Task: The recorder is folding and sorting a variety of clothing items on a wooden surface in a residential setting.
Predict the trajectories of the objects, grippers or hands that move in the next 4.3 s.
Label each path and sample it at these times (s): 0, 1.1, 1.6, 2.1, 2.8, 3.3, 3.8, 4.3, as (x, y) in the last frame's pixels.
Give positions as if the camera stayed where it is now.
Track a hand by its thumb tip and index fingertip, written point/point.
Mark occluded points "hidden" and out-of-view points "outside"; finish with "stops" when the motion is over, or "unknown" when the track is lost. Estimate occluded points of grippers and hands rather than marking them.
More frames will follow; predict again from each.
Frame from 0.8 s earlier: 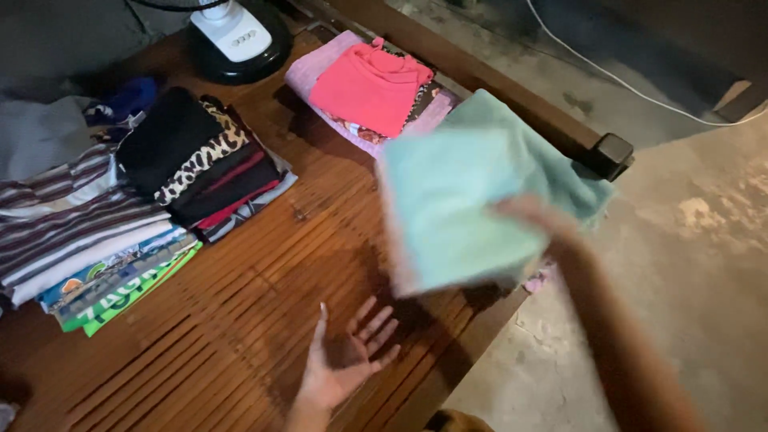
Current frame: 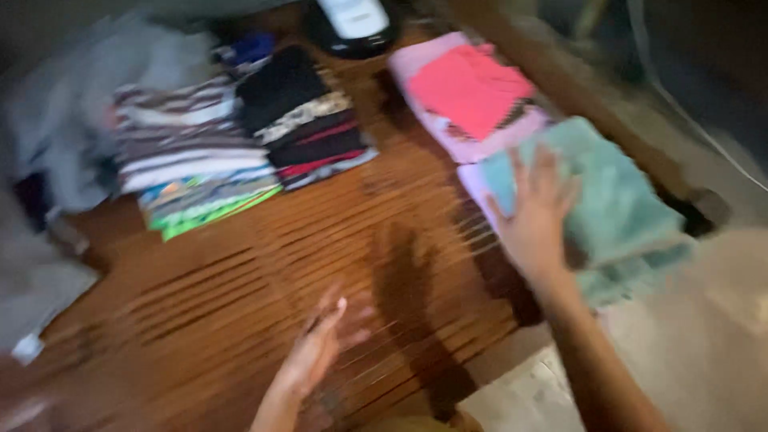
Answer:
bunch of cream, olive and gray clothes: hidden outside outside outside outside outside (153, 153) (153, 153)
left hand: (337, 295)/(348, 282) outside outside outside outside outside outside outside
right hand: (480, 197)/(511, 150) outside outside outside outside outside outside outside

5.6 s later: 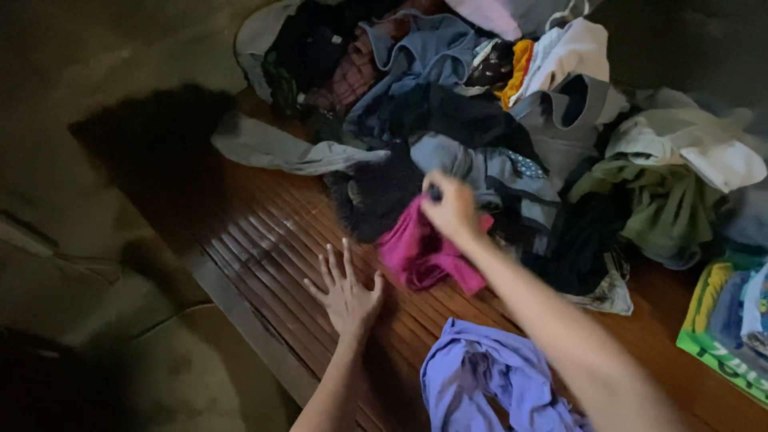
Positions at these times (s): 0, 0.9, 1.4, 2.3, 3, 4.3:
magenta garment: (426, 250) (520, 400) stops
salmon pink garment: hidden (415, 195) (441, 196) outside outside outside
blue-gray garment: (486, 178) (486, 178) (486, 178) (486, 178) (486, 178) (485, 251)
black garment: (450, 120) (450, 120) (450, 120) (424, 240) (468, 263) (468, 263)
left hand: (380, 275)/(341, 241) (379, 272)/(343, 239) (388, 276)/(350, 243) (464, 279)/(457, 254) outside/(624, 393) (471, 254)/(468, 246)
right hand: (429, 200)/(429, 188) (408, 224)/(416, 193) (469, 206)/(472, 199) outside outside outside

